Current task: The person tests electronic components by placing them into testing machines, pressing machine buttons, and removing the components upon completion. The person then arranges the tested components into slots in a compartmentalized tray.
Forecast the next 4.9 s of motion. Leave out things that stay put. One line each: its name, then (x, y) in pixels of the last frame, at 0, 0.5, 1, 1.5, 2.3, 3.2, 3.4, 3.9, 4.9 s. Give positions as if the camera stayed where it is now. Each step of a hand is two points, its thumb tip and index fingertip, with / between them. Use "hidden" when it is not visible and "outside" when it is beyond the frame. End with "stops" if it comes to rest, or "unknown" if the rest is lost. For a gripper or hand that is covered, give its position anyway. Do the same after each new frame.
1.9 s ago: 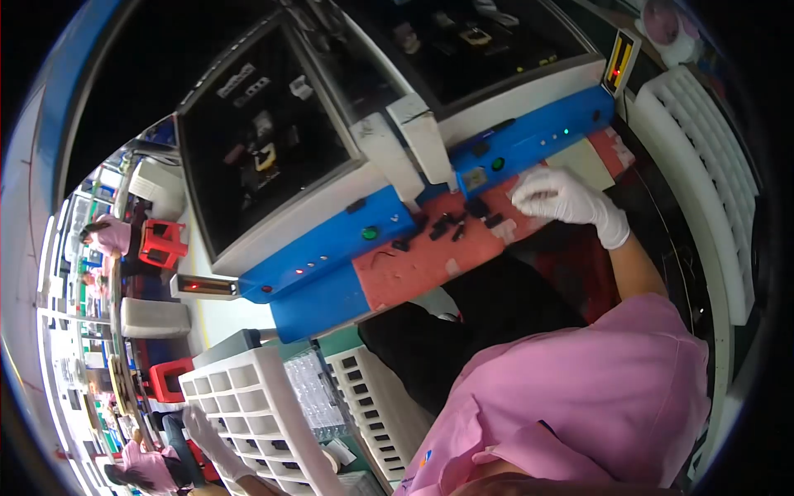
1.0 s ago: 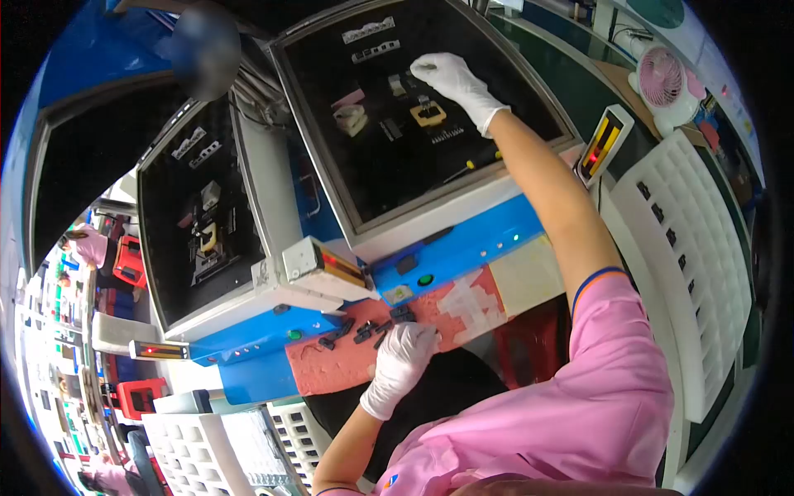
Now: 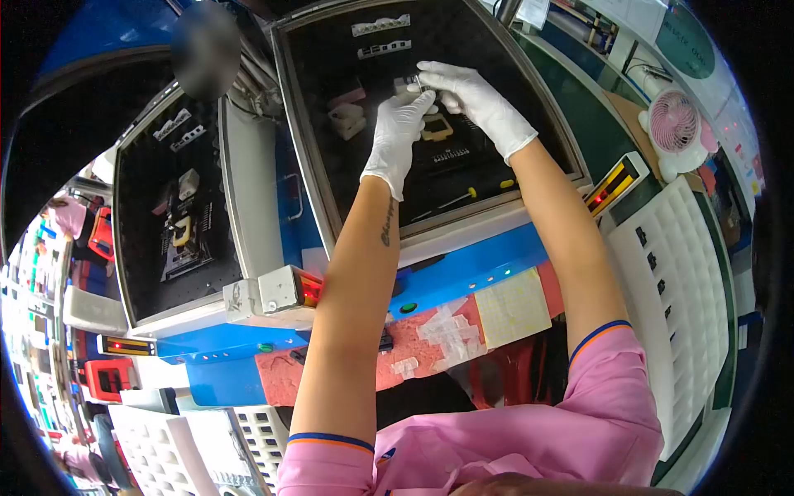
left hand: (435, 92)/(434, 100) (437, 99)/(436, 100) (375, 108)/(377, 103) (389, 107)/(382, 96) (422, 103)/(424, 100) (423, 102)/(426, 102) (418, 100)/(422, 101) (424, 90)/(430, 106) (399, 64)/(425, 92)
right hand: (426, 75)/(419, 71) (425, 83)/(416, 73) (422, 83)/(411, 75) (419, 85)/(408, 81) (423, 78)/(410, 73) (422, 78)/(408, 77) (426, 76)/(410, 76) (413, 72)/(401, 71) (414, 82)/(400, 76)

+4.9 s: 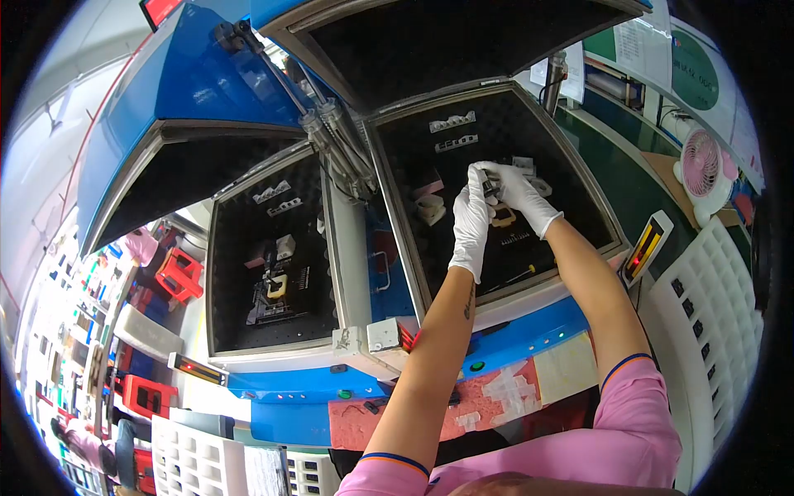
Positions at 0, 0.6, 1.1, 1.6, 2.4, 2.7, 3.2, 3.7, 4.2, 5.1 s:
left hand: (472, 168)/(492, 187) (469, 168)/(493, 190) (468, 168)/(492, 190) (468, 169)/(494, 190) (466, 174)/(484, 196) (468, 174)/(484, 198) (533, 325)/(521, 292) (510, 410)/(496, 375) (483, 416)/(472, 392) (400, 450)/(402, 435)
right hand: (482, 178)/(472, 172) (486, 181)/(476, 170) (485, 183)/(476, 172) (489, 180)/(476, 170) (489, 181)/(481, 168) (489, 184)/(481, 171) (566, 227)/(570, 204) (566, 326)/(599, 301) (537, 361)/(550, 339) (425, 422)/(423, 413)

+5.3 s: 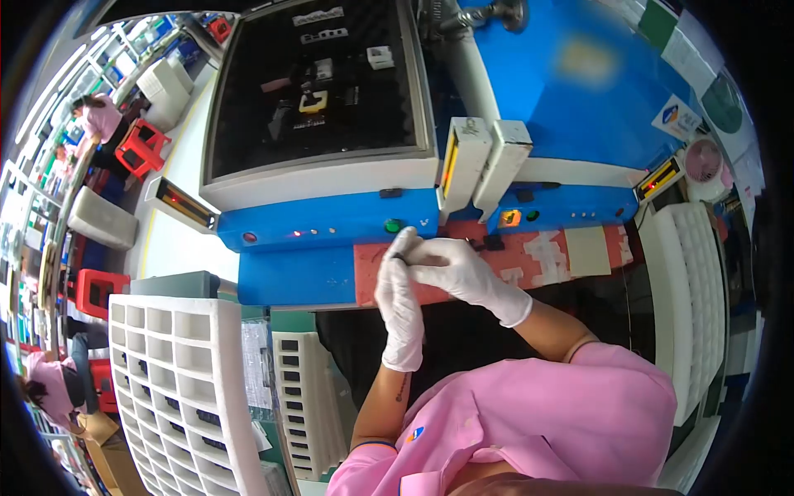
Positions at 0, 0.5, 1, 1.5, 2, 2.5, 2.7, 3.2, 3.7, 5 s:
small black electronic component: (399, 259) (263, 128) (304, 77) (295, 82) (295, 78) (298, 73) (298, 74) (298, 72) (299, 70) (304, 67)
left hand: (401, 258)/(408, 234) (243, 111)/(259, 106) (300, 73)/(304, 87) (299, 81)/(305, 84) (289, 76)/(298, 82) (289, 72)/(299, 75) unknown
right hand: (412, 271)/(406, 260) (300, 74)/(317, 67) (298, 65)/(308, 63) (286, 77)/(294, 61) (302, 68)/(308, 52) (301, 68)/(302, 56) stops

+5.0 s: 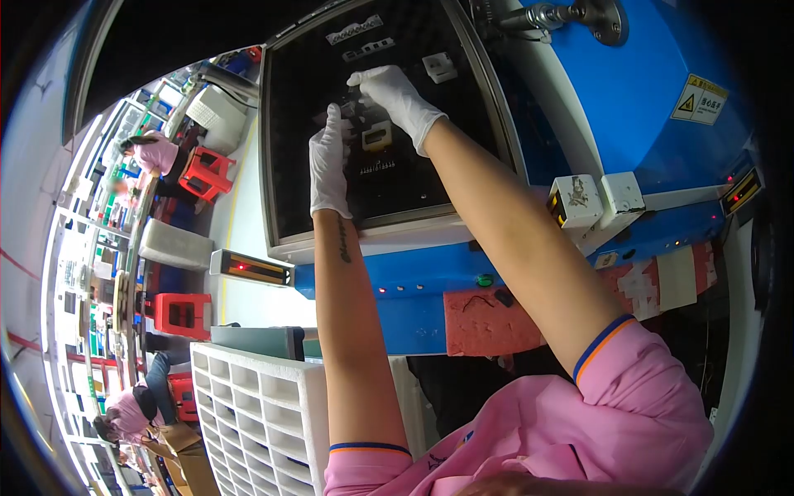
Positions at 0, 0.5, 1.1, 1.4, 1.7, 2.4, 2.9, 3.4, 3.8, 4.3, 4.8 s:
left hand: (335, 108)/(354, 122) (357, 112)/(363, 131) (358, 118)/(361, 129) (317, 147)/(318, 139) (332, 296)/(311, 291) (359, 308)/(332, 294) outside unknown
right hand: (354, 91)/(348, 85) (357, 96)/(352, 86) (362, 104)/(356, 94) (349, 93)/(339, 80) (458, 299)/(447, 288) (492, 285)/(484, 276) (617, 488)/(618, 487) (654, 458)/(655, 451) (668, 439)/(666, 430) (692, 332)/(689, 315) (645, 66)/(640, 58)

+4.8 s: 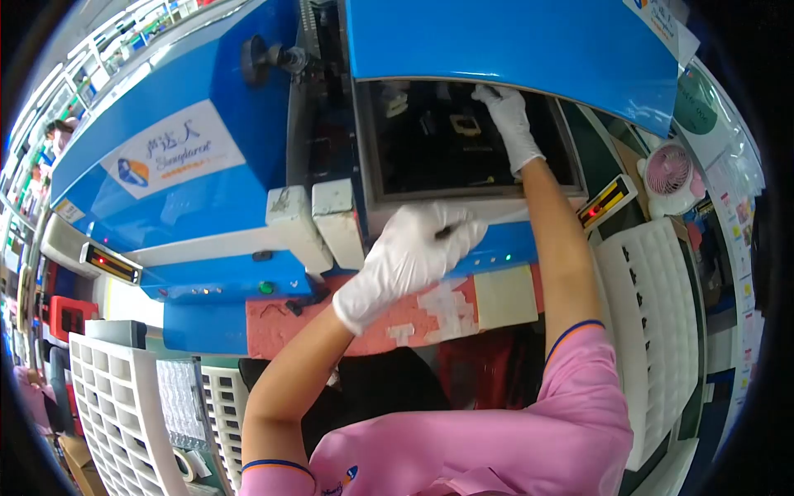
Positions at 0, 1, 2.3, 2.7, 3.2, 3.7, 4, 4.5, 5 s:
left hand: (477, 230)/(472, 225) (472, 98)/(472, 102) (426, 108)/(422, 103) (423, 111)/(413, 101) (466, 112)/(463, 115) (461, 101)/(458, 90) (460, 100)/(444, 82) (463, 101)/(465, 99) (462, 95)/(460, 101)
right hand: (476, 89)/(477, 84) (474, 86)/(466, 78) (468, 92)/(459, 85) (464, 93)/(456, 85) (476, 81)/(468, 73) stops

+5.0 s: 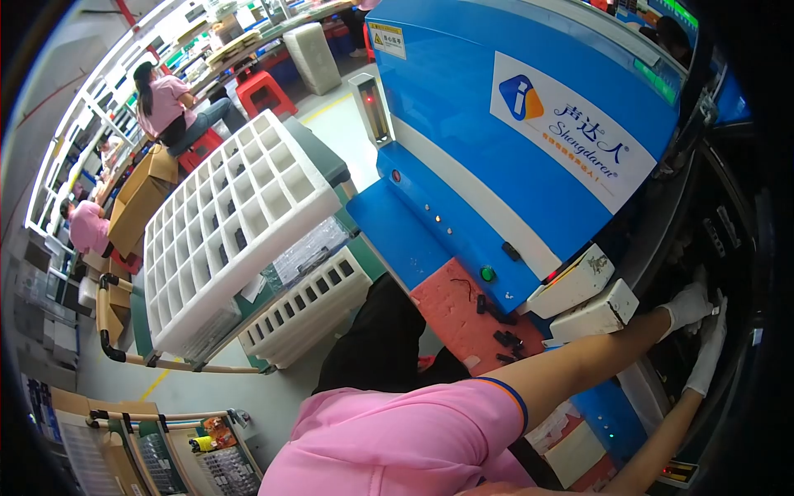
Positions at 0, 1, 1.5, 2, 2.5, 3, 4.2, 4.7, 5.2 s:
small black electronic component: (713, 310) (717, 304) (719, 301) (718, 301) (717, 301) (717, 302) (718, 301) (712, 304) (708, 294)
left hand: (710, 304)/(704, 304) (724, 278)/(717, 302) (727, 268)/(718, 306) (727, 270)/(718, 307) (726, 269)/(718, 306) (726, 271)/(717, 307) (727, 270)/(718, 307) (716, 262)/(703, 293) (715, 264)/(702, 297)

